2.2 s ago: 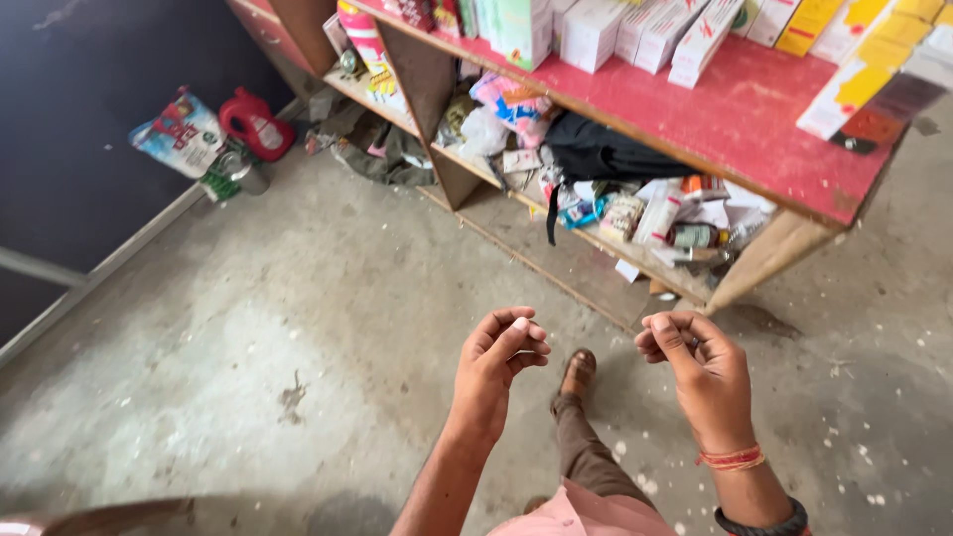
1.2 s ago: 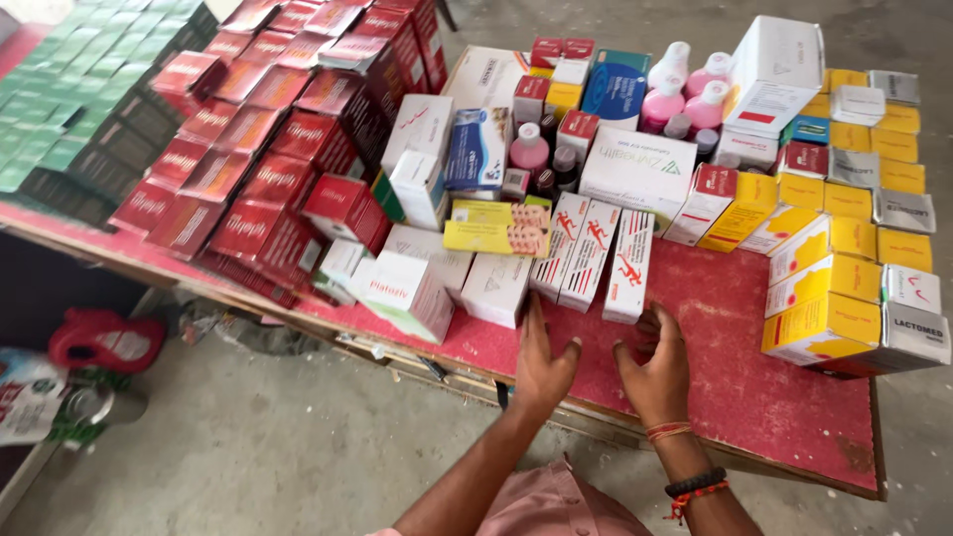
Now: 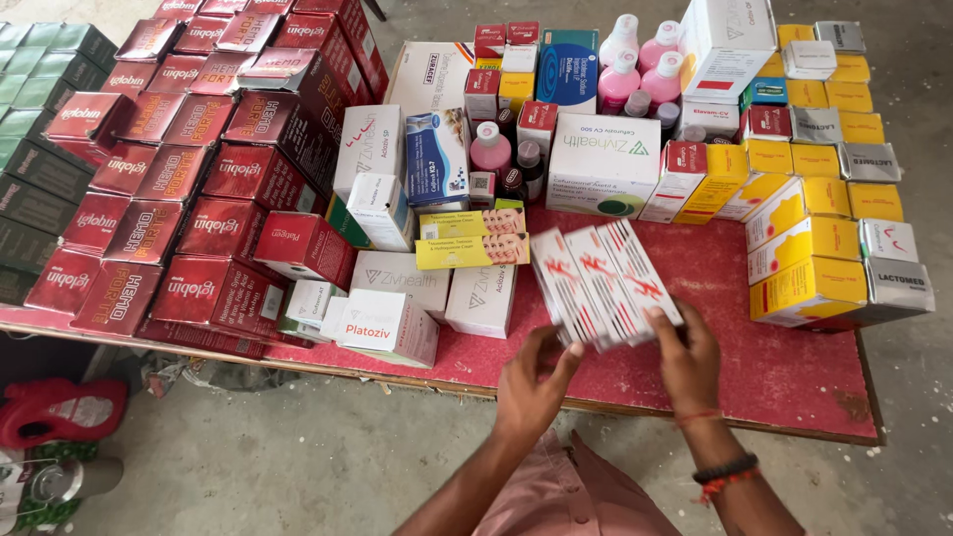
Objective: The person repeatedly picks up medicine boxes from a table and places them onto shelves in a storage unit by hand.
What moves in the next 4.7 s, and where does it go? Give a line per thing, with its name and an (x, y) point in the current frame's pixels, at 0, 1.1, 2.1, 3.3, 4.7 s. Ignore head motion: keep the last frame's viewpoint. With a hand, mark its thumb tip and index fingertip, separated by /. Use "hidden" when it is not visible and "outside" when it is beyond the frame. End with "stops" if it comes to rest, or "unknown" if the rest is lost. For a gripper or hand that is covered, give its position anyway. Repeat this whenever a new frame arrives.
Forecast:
white carton with red runner logo: (640, 275) (731, 469) outside hidden hidden
white carton with red runner logo: (564, 287) (628, 443) outside hidden hidden
white carton with red runner logo: hidden (628, 352) outside hidden hidden
white carton with red runner logo: (602, 284) (693, 460) hidden hidden hidden
left hand: (580, 347)/(555, 324) (661, 478)/(660, 432) outside unknown
right hand: (660, 311)/(657, 297) (709, 512)/(749, 474) outside unknown

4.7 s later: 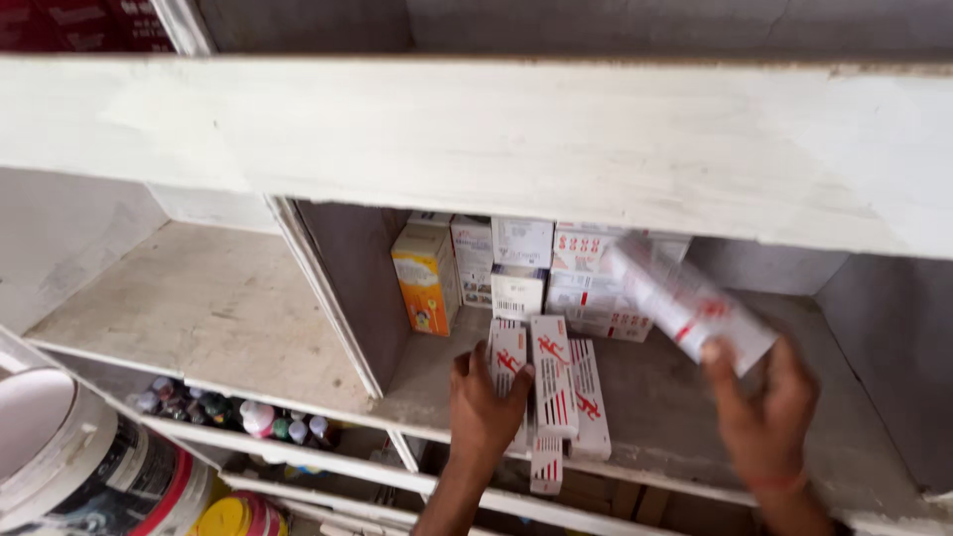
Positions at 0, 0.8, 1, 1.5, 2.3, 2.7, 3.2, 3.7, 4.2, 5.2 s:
white carton with red runner logo: (508, 365) (516, 342) (508, 340) (573, 240) hidden hidden hidden hidden hidden hidden
white carton with red runner logo: hidden hidden hidden (515, 372) (477, 338) (563, 275) hidden hidden hidden hidden
white carton with red runner logo: (554, 374) (554, 374) (554, 374) (554, 374) (554, 374) (554, 374) (563, 348) (558, 315) hidden hidden
white carton with red runner logo: (546, 459) (546, 459) (546, 459) (546, 459) (546, 459) (546, 459) (546, 459) (546, 459) (563, 398) (551, 399)
left hand: (528, 371)/(483, 340) (530, 374)/(481, 337) (505, 376)/(472, 339) (537, 310)/(468, 250) (458, 381)/(434, 335) (516, 328)/(475, 262) (593, 385)/(531, 330) (563, 345)/(540, 282) (593, 421)/(548, 363) (559, 398)/(522, 354)
right hand: (714, 342)/(731, 322) (668, 112)/(677, 84) (658, 161)/(665, 132) (616, 270)/(585, 220) (595, 255)/(594, 206) (602, 292)/(581, 245) (658, 174)/(664, 149) (609, 313)/(565, 284) (656, 134)/(658, 109) (650, 146)/(653, 126)

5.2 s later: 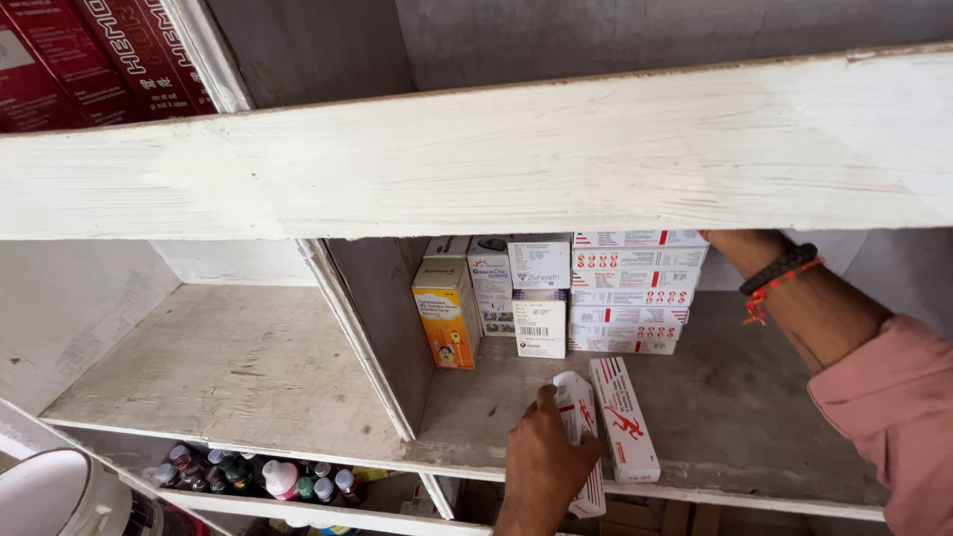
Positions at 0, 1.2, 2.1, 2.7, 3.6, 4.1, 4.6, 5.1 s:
white carton with red runner logo: (624, 418) (628, 444) (602, 385) hidden hidden hidden hidden hidden
left hand: (588, 438)/(548, 390) (624, 402)/(602, 379) (606, 405)/(577, 370) (563, 267)/(516, 209) (480, 474)/(474, 453) outside outside unknown
right hand: (674, 179)/(676, 159) (699, 243)/(698, 229) (659, 208)/(666, 181) (668, 224)/(660, 214) (569, 443)/(569, 441) outside outside unknown

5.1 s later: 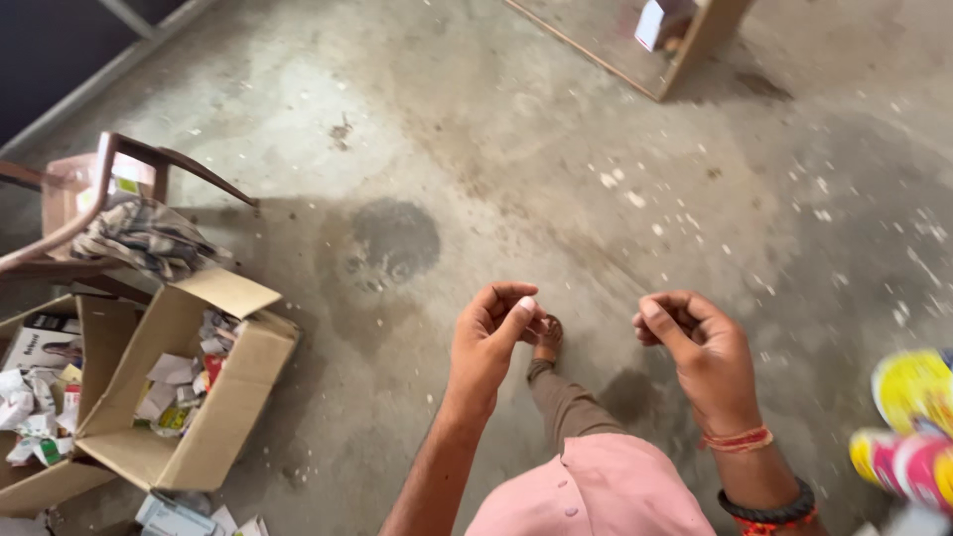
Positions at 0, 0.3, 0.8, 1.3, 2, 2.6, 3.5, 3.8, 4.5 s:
silver Lactomed box: hidden hidden hidden outside outside outside outside outside (884, 443)
yellow and white medicine box: hidden hidden hidden outside outside outside outside (716, 20) (940, 405)
left hand: (525, 302)/(531, 289) (462, 167)/(466, 160) (450, 14)/outside outside outside outside outside (689, 41)/(772, 71) (931, 444)/outside
right hand: (652, 305)/(645, 304) (576, 134)/(573, 139) outside outside outside outside outside/(692, 17) (690, 52)/(707, 103) (794, 431)/(817, 508)

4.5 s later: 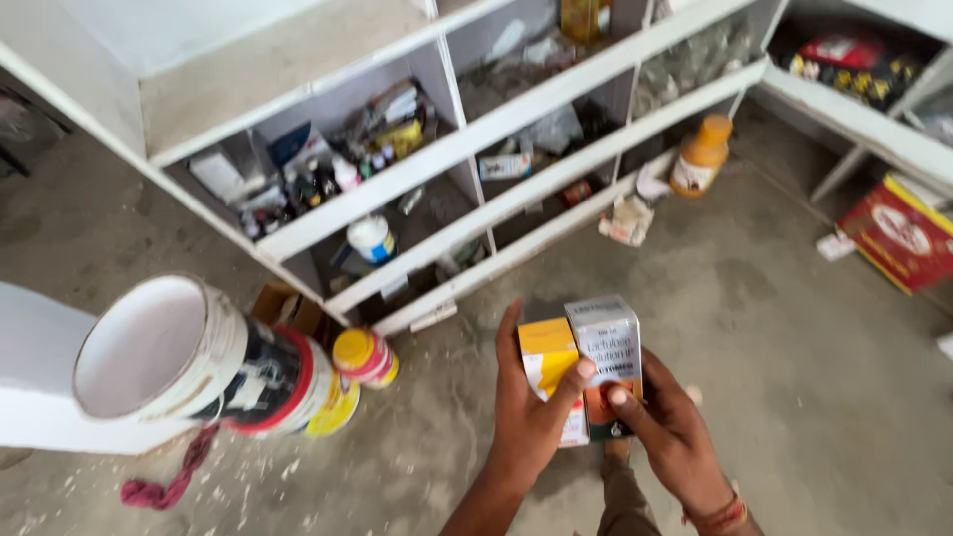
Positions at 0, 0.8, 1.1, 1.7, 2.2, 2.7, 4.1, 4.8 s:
silver Lactomed box: (608, 368) (624, 80) (600, 8) outside outside outside outside hidden
yellow and white medicine box: (552, 377) (599, 50) outside outside outside outside outside hidden
left hand: (582, 359)/(522, 300) (614, 43)/(574, 33) outside outside outside outside (526, 111)/(514, 116) (591, 406)/(573, 416)
right hand: (615, 391)/(614, 343) (638, 82)/(633, 57) (611, 8)/outside outside outside outside (533, 64)/(528, 74) (510, 327)/(512, 335)

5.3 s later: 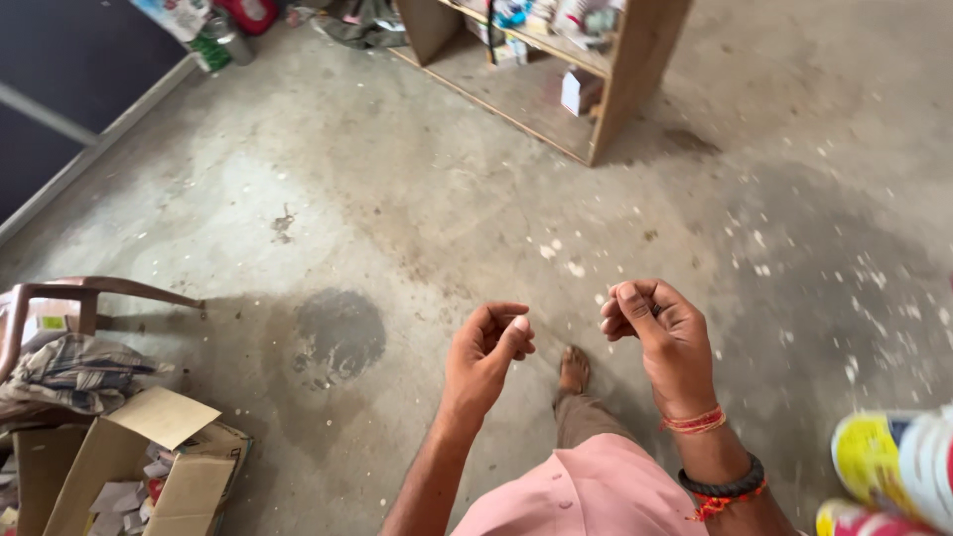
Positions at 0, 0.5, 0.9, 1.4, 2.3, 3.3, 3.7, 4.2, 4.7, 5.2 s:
yellow and white medicine box: hidden hidden outside outside outside outside (619, 22) (686, 209) outside outside
white medicine box with blue-green logo: hidden hidden outside outside outside outside (606, 66) (657, 243) outside outside
left hand: (521, 324)/(525, 311) (456, 115)/(461, 111) outside outside outside outside (618, 40)/(625, 61) (659, 240)/(701, 269) outside outside
right hand: (628, 289)/(613, 296) (537, 48)/(531, 62) outside outside outside outside (618, 64)/(632, 84) (663, 246)/(692, 284) outside outside

